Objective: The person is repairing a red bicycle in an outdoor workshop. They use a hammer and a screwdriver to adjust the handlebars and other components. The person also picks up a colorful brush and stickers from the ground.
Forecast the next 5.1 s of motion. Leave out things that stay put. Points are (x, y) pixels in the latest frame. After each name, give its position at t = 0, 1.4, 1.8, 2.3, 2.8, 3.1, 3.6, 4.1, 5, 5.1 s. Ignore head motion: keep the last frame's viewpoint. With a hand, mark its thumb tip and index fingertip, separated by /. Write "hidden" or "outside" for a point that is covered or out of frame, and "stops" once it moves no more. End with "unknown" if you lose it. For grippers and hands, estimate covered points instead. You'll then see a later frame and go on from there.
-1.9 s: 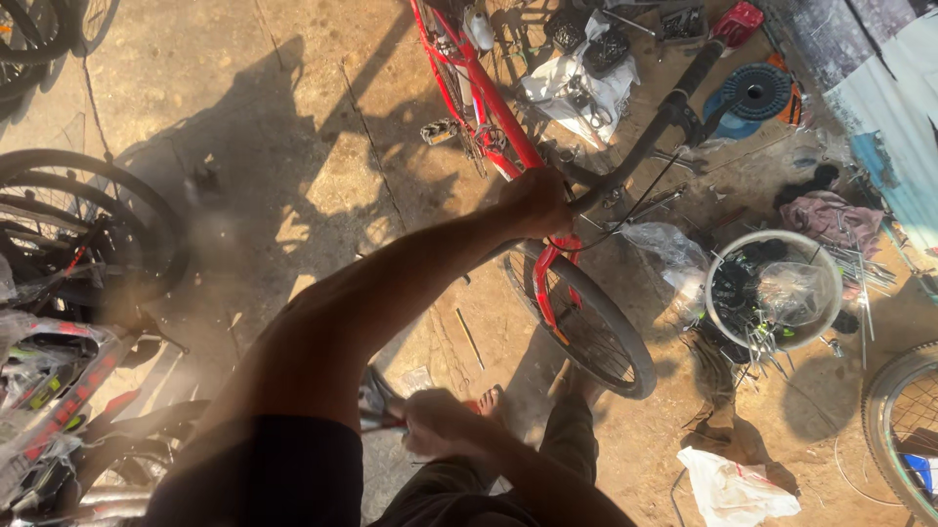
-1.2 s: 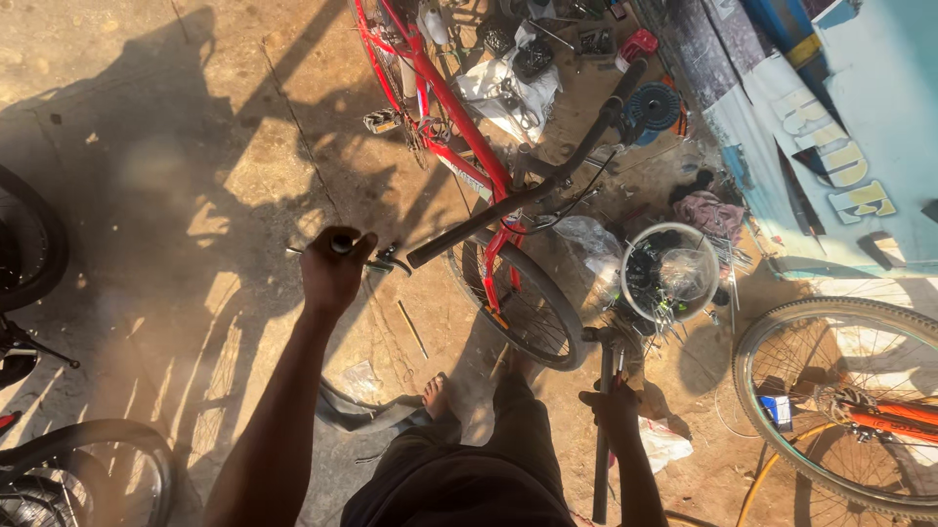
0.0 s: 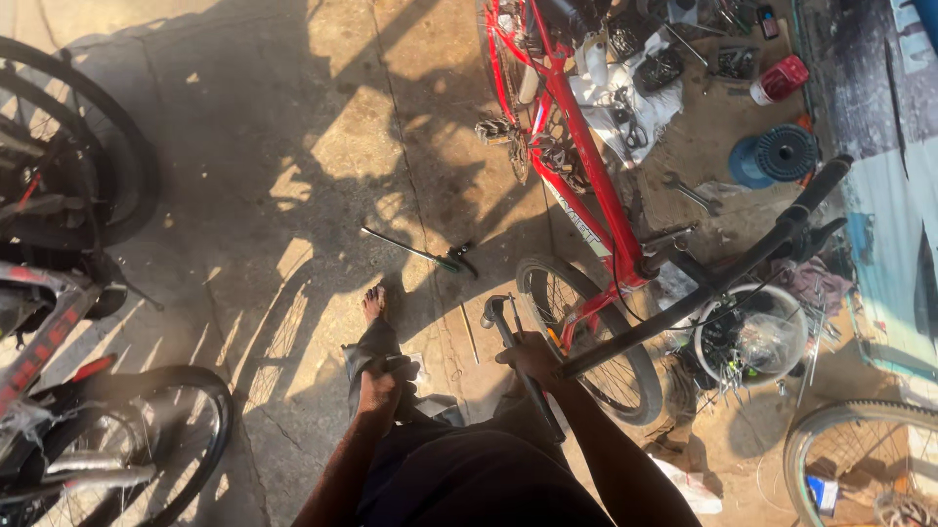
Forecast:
red bicycle: (583, 168) (583, 168) (583, 168) (583, 168) (583, 168) (583, 168) (583, 168) (612, 170) (579, 132) (626, 171)
claw hammer: (525, 366) (469, 255) (389, 263) (377, 147) (546, 173) (670, 192) (777, 115) (815, 186) (728, 199) (729, 207)
black brake lever: (462, 259) (476, 253) hidden hidden hidden hidden hidden (669, 185) (817, 302) (845, 294)
red-handled screwdriver: hidden (488, 301) (488, 296) (487, 285) (484, 253) (575, 244) (582, 218) (587, 199) (596, 216) (608, 223)
black rubber handlebar grip: (394, 366) hidden hidden (338, 172) (528, 125) (648, 136) (784, 58) (878, 198) (755, 229) (757, 237)
left hand: (413, 366)/(413, 369) (299, 334)/(297, 336) (335, 266)/(339, 270) (366, 141)/(389, 152) (572, 114)/(597, 97) (714, 111)/(721, 109) (855, 81)/(855, 92) (832, 223)/(838, 228) (713, 246)/(728, 245) (706, 251)/(726, 254)
right hand: (500, 357)/(511, 356) (469, 277)/(475, 270) (378, 293)/(388, 294) (368, 242)/(374, 227) (580, 197)/(504, 184) (631, 205)/(629, 208) (738, 101)/(749, 131) (557, 216)/(563, 233) (624, 316)/(630, 303) (636, 312)/(639, 302)

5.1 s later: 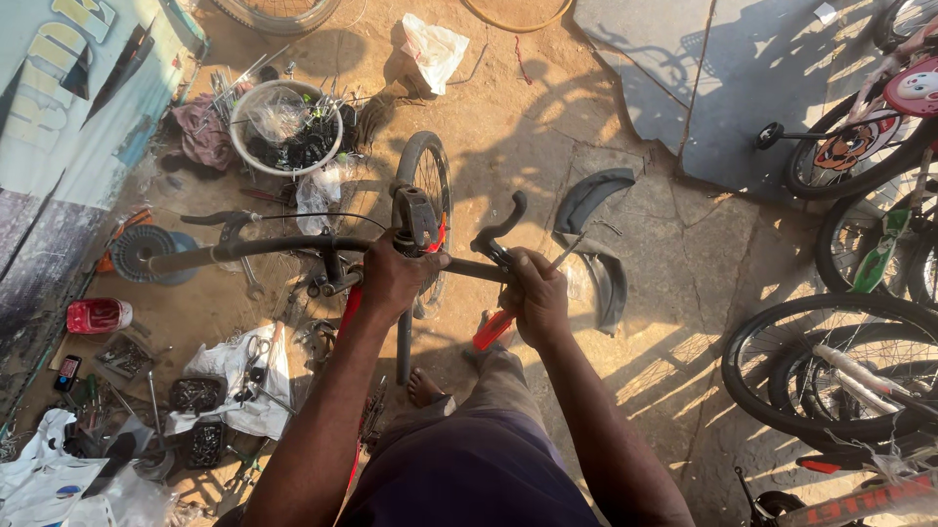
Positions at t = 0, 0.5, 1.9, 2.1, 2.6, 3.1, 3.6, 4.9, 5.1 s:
red bicycle: (352, 315) (355, 329) (360, 325) (360, 328) (361, 327) (348, 327) (342, 317) (399, 360) (400, 356)
claw hammer: (407, 278) (461, 269) (484, 275) (482, 274) (477, 267) (538, 288) (543, 352) (561, 344) (568, 333)
black brake lever: (498, 231) (529, 227) (535, 225) (535, 227) (524, 215) stops
red-handled screwdriver: (501, 321) (496, 320) (532, 313) hidden hidden hidden (512, 368) (537, 352) (546, 360)
black rubber handlebar grip: (403, 246) (458, 235) (457, 234) (458, 237) (454, 236) (453, 237) (447, 214) (443, 211) (421, 204)
left hand: (448, 261)/(427, 247) (495, 244)/(483, 237) (492, 245)/(496, 223) (495, 247)/(495, 230) (489, 239)/(492, 228) (479, 231)/(478, 235) (481, 215)/(478, 210) (472, 188)/(463, 175) (456, 195)/(445, 182)
right hand: (526, 255)/(509, 255) (537, 251)/(514, 247) (510, 252)/(511, 242) (526, 257)/(530, 244) (477, 329)/(477, 316) (510, 337)/(512, 324) (566, 316)/(557, 288) (595, 295)/(581, 297) (574, 294)/(563, 288)

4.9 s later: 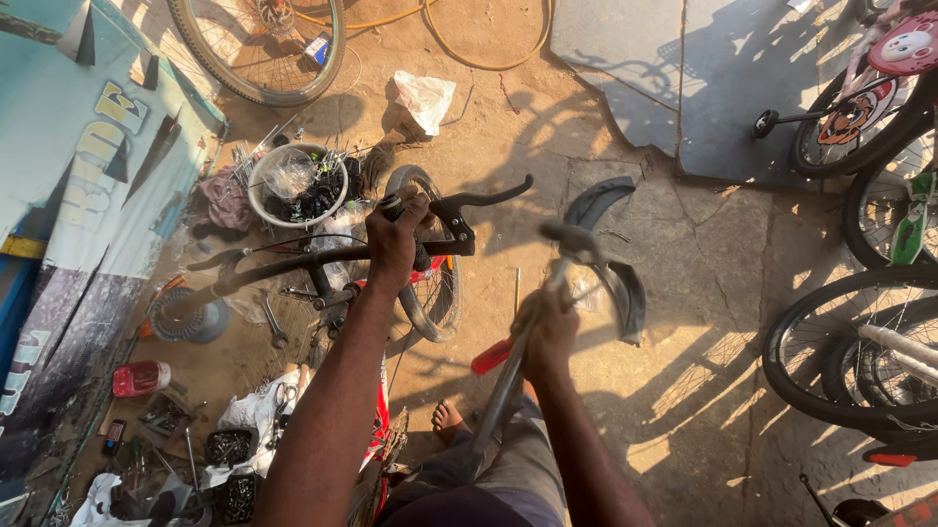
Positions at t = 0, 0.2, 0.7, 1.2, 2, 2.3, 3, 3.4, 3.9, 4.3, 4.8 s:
red bicycle: (375, 373) (377, 375) (371, 371) (353, 381) (346, 342) (351, 354) (318, 428) (297, 501) (297, 501) (297, 501) (289, 433)
claw hammer: (528, 337) (533, 326) (589, 321) (506, 324) (528, 356) (485, 349) (494, 359) (416, 364) (386, 402) (364, 379) (407, 327)
black brake lever: (466, 202) (466, 202) (466, 202) (445, 215) (425, 290) stops
red-handled screwdriver: (506, 348) (516, 355) (553, 347) (502, 384) (498, 385) (465, 392) hidden hidden (474, 371) hidden hidden
black rubber handlebar grip: (402, 227) (382, 223) (368, 224) (372, 248) (376, 237) (378, 240) (374, 282) (398, 363) (365, 384) (411, 370) (510, 259)
left hand: (422, 201)/(418, 192) (411, 211)/(403, 202) (392, 215)/(390, 221) (383, 223)/(383, 213) (391, 230)/(387, 219) (393, 233)/(388, 224) (386, 276)/(394, 268) (377, 330)/(377, 310) (386, 383)/(373, 372) (374, 350)/(363, 347) (395, 285)/(390, 285)
right hand: (553, 284)/(541, 289) (532, 285)/(523, 282) (580, 299)/(580, 289) (506, 284)/(514, 255) (512, 336)/(534, 307) (471, 330)/(473, 305) (471, 364)/(483, 310) (411, 356)/(392, 324) (440, 362)/(457, 366) (431, 381)/(407, 357) (517, 282)/(515, 269)

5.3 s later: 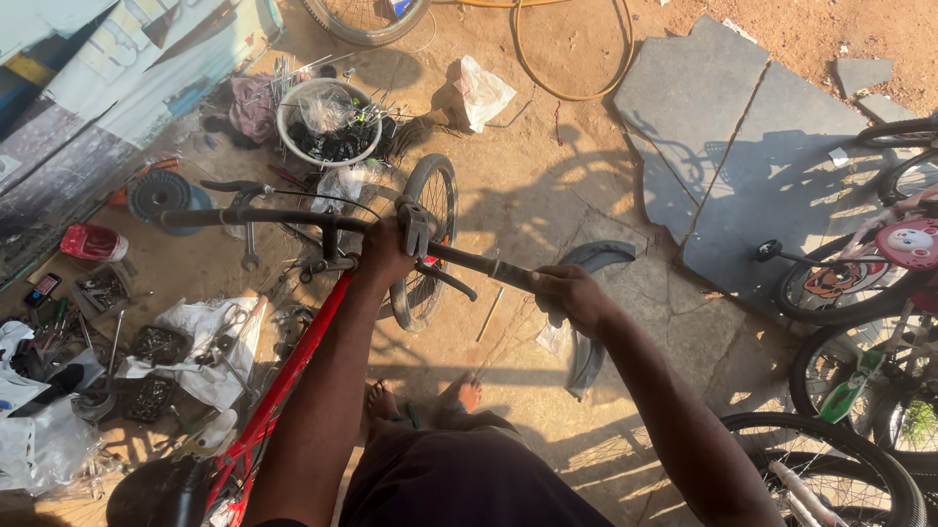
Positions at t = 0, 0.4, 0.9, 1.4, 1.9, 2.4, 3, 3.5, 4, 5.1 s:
red bicycle: (311, 340) (312, 347) (329, 383) (369, 304) (346, 317) (289, 359) (291, 341) (319, 327) (314, 324) (345, 290)
claw hammer: (413, 242) (417, 244) (424, 259) (414, 241) (421, 245) (442, 237) (430, 231) (422, 239) (424, 244) (437, 291)
black rubber handlebar grip: (525, 278) (521, 285) (511, 293) (517, 279) (516, 274) (529, 273) (558, 293) (531, 266) (514, 280) (499, 238)
left hand: (430, 233)/(419, 230) (426, 238)/(419, 237) (423, 252)/(423, 244) (429, 239)/(424, 241) (434, 236)/(428, 236) (450, 232)/(437, 232) (440, 227)/(432, 226) (438, 232)/(437, 230) (438, 231)/(423, 229) (462, 227)/(453, 241)
right hand: (534, 275)/(526, 287) (509, 294)/(504, 267) (509, 291)/(499, 278) (691, 259)/(640, 258) (505, 279)/(505, 256) (515, 292)/(507, 279) (570, 318)/(570, 298) (553, 252)/(563, 242) (520, 294)/(524, 283) (419, 319)/(430, 291)

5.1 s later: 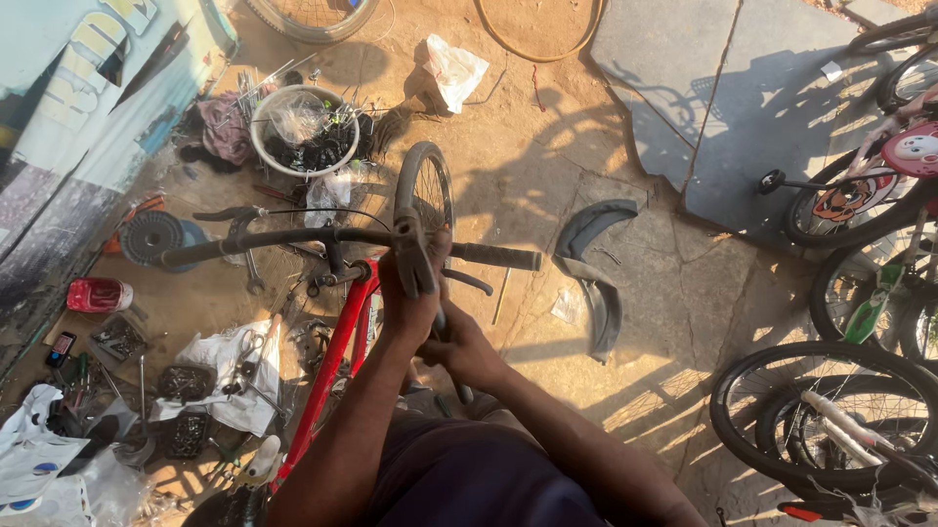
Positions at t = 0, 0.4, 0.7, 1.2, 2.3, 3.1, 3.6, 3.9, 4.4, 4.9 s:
red bicycle: (337, 351) (369, 327) (360, 341) (364, 346) (392, 340) (363, 453) (457, 393) (452, 397) (434, 415) (388, 451)
claw hammer: (434, 310) (631, 351) (521, 333) (516, 328) (538, 326) (531, 250) (442, 192) (470, 217) hidden hidden
black rubber handlebar grip: (501, 256) (501, 256) (501, 256) (501, 256) (501, 256) (556, 258) (591, 259) (588, 256) (580, 263) (522, 304)
left hand: (449, 242)/(441, 256) (411, 223)/(412, 218) (411, 217)/(411, 221) (409, 216)/(412, 217) (397, 223)/(403, 215) (581, 298)/(557, 293) (570, 249)/(547, 271) (583, 241)/(569, 265) (507, 247)/(489, 241) (426, 251)/(422, 242)
right hand: (421, 342)/(428, 311) (611, 338)/(607, 341) (516, 338)/(520, 342) (505, 337)/(516, 339) (517, 319)/(521, 325) (524, 256)/(523, 254) (458, 203)/(456, 200) (453, 215)/(453, 222) (509, 250)/(523, 275) (508, 294)/(506, 294)

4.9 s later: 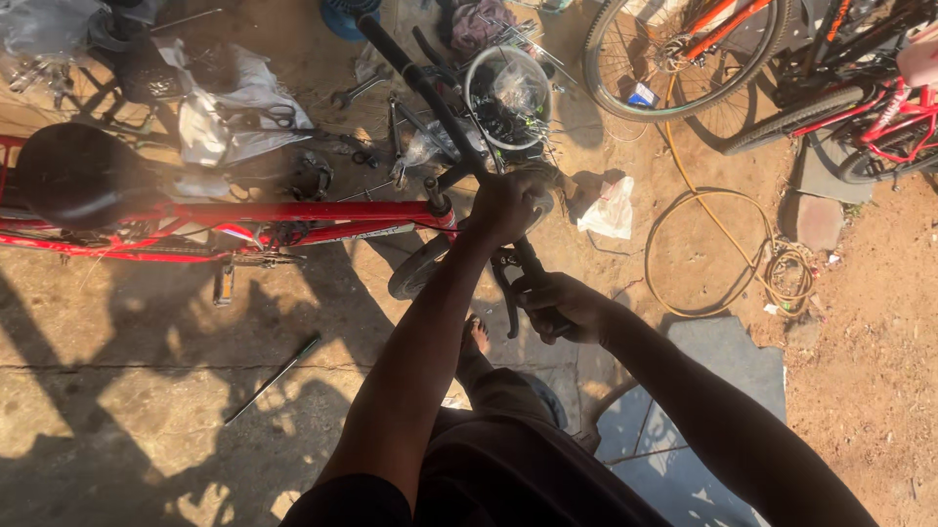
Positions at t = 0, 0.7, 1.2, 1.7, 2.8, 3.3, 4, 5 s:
red bicycle: (308, 220) (311, 239) (400, 265) (471, 272) (469, 261) (489, 251) (495, 247) (487, 221)
black brake lever: (506, 290) (506, 290) (568, 302) (630, 313) (619, 276) (618, 276) (619, 303) (649, 336)
black rubber handlebar grip: (545, 300) (538, 311) (549, 335) (563, 362) hidden hidden hidden hidden
left hand: (530, 199)/(538, 192) (523, 213)/(526, 205) (590, 328)/(540, 297) (622, 323)/(596, 288) (601, 268)/(585, 274) (616, 273)/(594, 269) (616, 297)/(582, 287) (638, 346)/(619, 334)
right hand: (521, 295)/(515, 295) (531, 266)/(524, 276) (558, 264)/(533, 274) (601, 270)/(580, 257) (582, 252)/(565, 266) (579, 252)/(564, 268) (578, 272)/(563, 289) (590, 185)/(584, 175)

